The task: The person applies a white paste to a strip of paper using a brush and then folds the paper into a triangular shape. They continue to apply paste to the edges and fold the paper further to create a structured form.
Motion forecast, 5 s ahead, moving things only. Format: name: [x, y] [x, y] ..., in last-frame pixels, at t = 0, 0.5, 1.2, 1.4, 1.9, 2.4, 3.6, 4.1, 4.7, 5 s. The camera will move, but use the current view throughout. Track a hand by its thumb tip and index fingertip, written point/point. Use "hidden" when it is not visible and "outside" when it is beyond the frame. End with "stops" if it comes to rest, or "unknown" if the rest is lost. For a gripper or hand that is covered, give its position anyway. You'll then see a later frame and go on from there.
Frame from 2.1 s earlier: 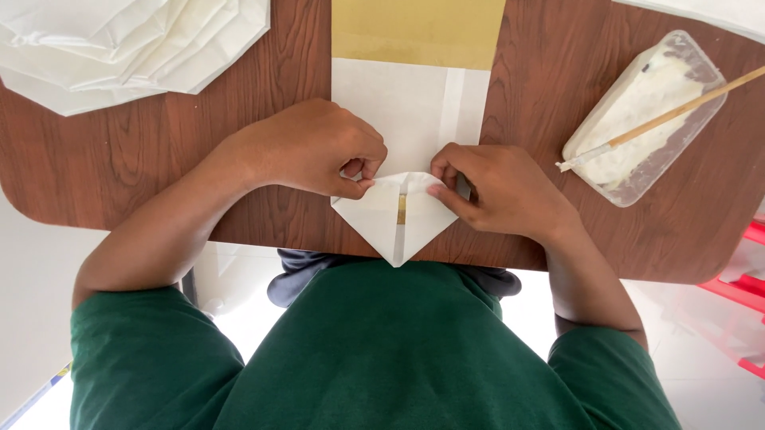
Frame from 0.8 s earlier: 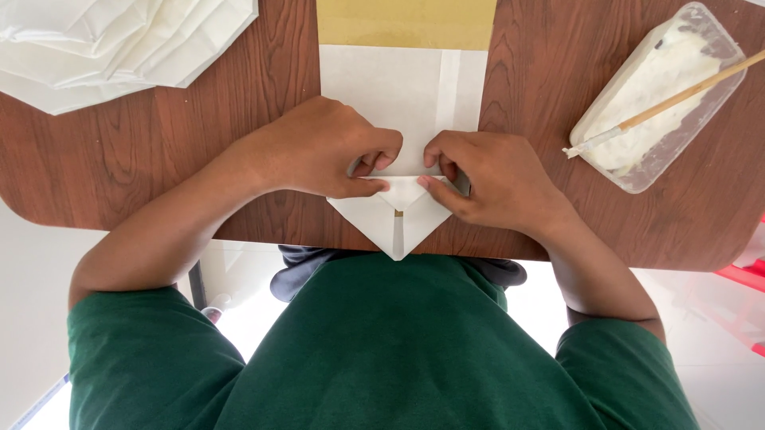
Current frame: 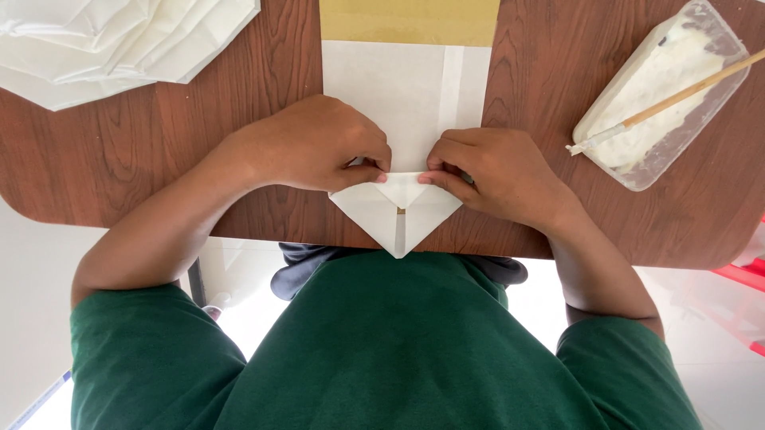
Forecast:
white paper bag with yellow card insert: [404, 105] [405, 105] [406, 106] [406, 109] [408, 115] [406, 137] [411, 147] [412, 129] [409, 140] [408, 141]
left hand: [380, 174]/[364, 177] [396, 169]/[354, 174] [375, 192]/[359, 179] [374, 198]/[364, 177] [372, 192]/[387, 189] [392, 245]/[396, 199] [392, 252]/[393, 257] [396, 241]/[383, 247] [398, 255]/[394, 250] [404, 254]/[395, 253]
right hand: [426, 171]/[438, 173] [424, 166]/[440, 174] [421, 190]/[434, 173] [415, 199]/[433, 175] [428, 260]/[444, 232] [409, 249]/[417, 249] [455, 234]/[452, 249] [424, 240]/[416, 242] [422, 245]/[429, 245] [418, 243]/[424, 243]

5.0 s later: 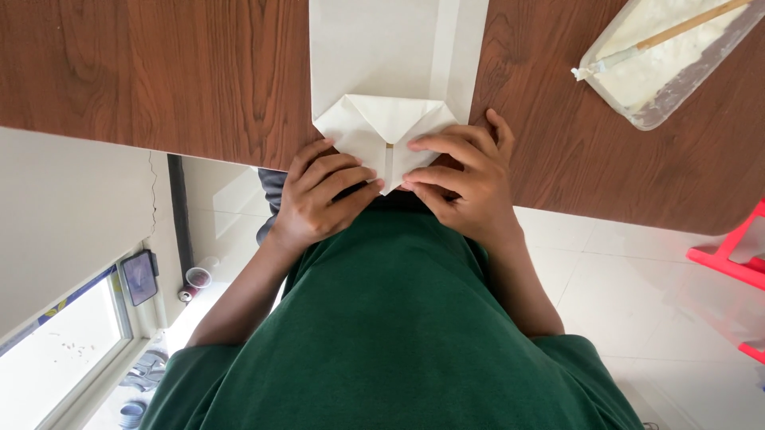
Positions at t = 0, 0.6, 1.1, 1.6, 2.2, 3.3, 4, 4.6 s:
white paper bag with yellow card insert: [394, 56] [396, 39] [398, 28] [399, 27] [402, 27] [398, 37] [397, 30] [398, 30]
left hand: [383, 184]/[375, 185] [386, 136]/[375, 141] [383, 133]/[373, 128] [381, 129]/[379, 128] [376, 126]/[380, 132] [385, 123]/[387, 109] [369, 105]/[379, 110] [387, 207]/[382, 114]
right hand: [400, 175]/[407, 176] [406, 141]/[414, 145] [404, 141]/[410, 145] [400, 133]/[413, 138] [408, 155]/[419, 147] [398, 152]/[415, 132] [342, 182]/[408, 115] [380, 208]/[404, 138]

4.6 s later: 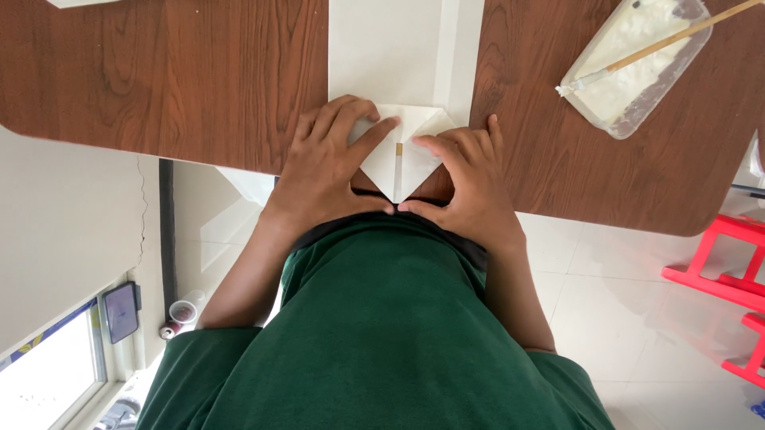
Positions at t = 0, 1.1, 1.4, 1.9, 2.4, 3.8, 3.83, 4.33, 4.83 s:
white paper bag with yellow card insert: [403, 55] outside outside stops
long wooden paste brush: [663, 43] [663, 43] [663, 43] [667, 43] outside outside outside outside outside
left hand: [399, 209]/[396, 121] [382, 9]/outside [428, 117]/[447, 99] [512, 138]/[528, 118] [588, 131]/[625, 10] [570, 105]/[606, 34] [570, 106]/[607, 34] [573, 118]/[605, 44] [559, 112]/[584, 26]
right hand: [394, 208]/[414, 143] [471, 69]/outside [681, 93]/[700, 84] outside/[699, 37] outside outside outside outside outside

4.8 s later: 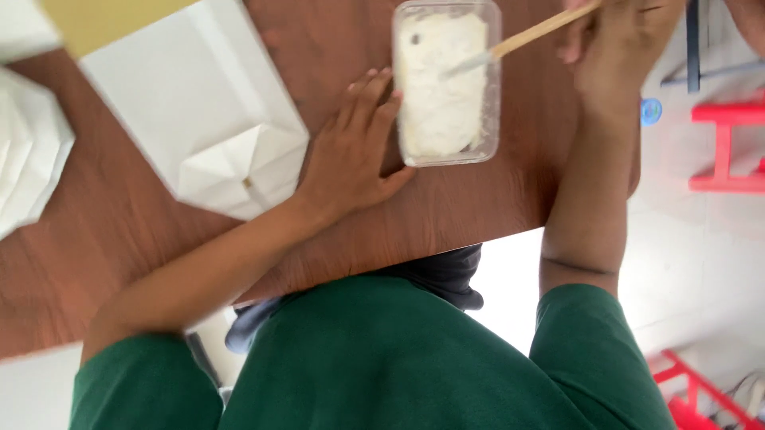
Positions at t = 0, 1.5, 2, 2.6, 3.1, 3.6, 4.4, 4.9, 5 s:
white paper bag with yellow card insert: [185, 90] hidden [265, 94] [259, 88] stops
long wooden paste brush: [556, 23] [378, 153] [384, 224] [380, 203] [386, 198] [376, 185] [389, 194] [389, 122] [398, 137]
right hand: outside [383, 151]/[379, 149] [355, 231]/[366, 213] [342, 215]/[356, 202] [343, 205]/[360, 196] [330, 198]/[332, 187] [346, 202]/[363, 194] [367, 134]/[374, 152] [362, 143]/[380, 169]

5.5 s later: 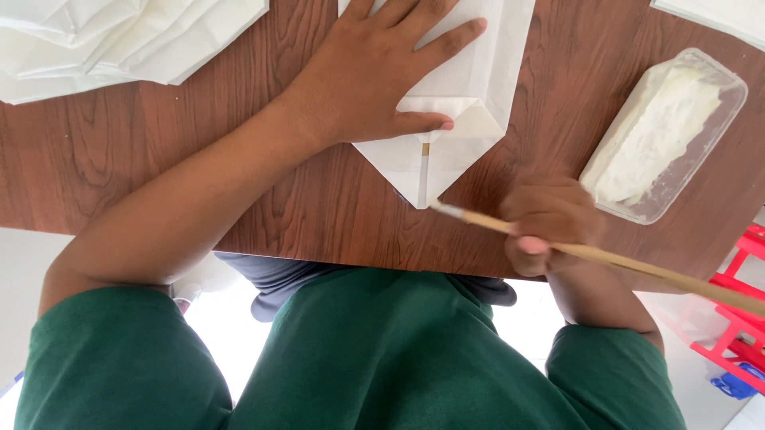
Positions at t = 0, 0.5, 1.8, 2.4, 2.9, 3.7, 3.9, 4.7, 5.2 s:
white paper bag with yellow card insert: [449, 72] [448, 71] [447, 71] [447, 72] [447, 69] [445, 69] [441, 61] outside outside
long wooden paste brush: [592, 253] [590, 232] [577, 236] [585, 225] [584, 225] [593, 226] [607, 173] [756, 160] [721, 147]
left hand: [449, 125]/[476, 20] [448, 126]/[476, 21] [448, 125]/[473, 23] [447, 125]/[472, 24] [448, 125]/[474, 23] [447, 125]/[472, 22] [449, 124]/[477, 21] [587, 250]/[679, 160] [639, 244]/[724, 116]
right hand: [523, 246]/[517, 237] [544, 227]/[525, 233] [489, 219]/[484, 212] [514, 221]/[500, 218] [529, 219]/[510, 215] [508, 207]/[509, 201] [547, 196]/[510, 193] outside [741, 112]/outside

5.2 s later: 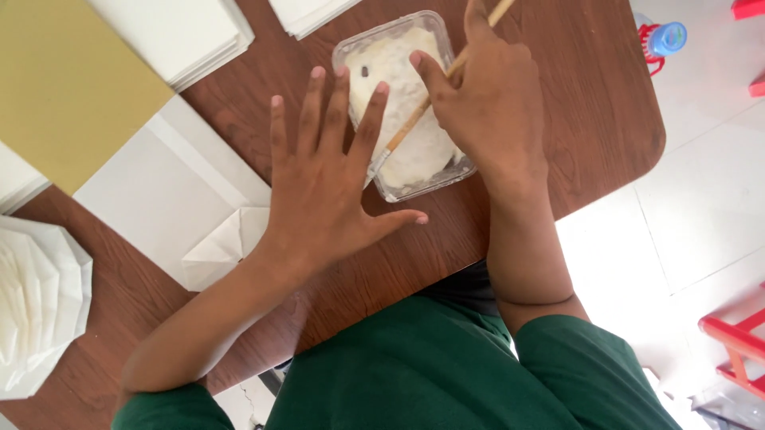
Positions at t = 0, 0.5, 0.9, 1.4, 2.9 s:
white paper bag with yellow card insert: [158, 179] [158, 179] [241, 146] [244, 134] [233, 130]
left hand: [436, 218]/[383, 86] [258, 214]/[211, 162] [225, 232]/[195, 216] [230, 235]/[198, 225] [230, 242]/[193, 246]
right hand: [417, 56]/[463, 0] [387, 161]/[402, 170] [265, 330]/[279, 310] [254, 310]/[268, 309] [254, 266]/[262, 260]

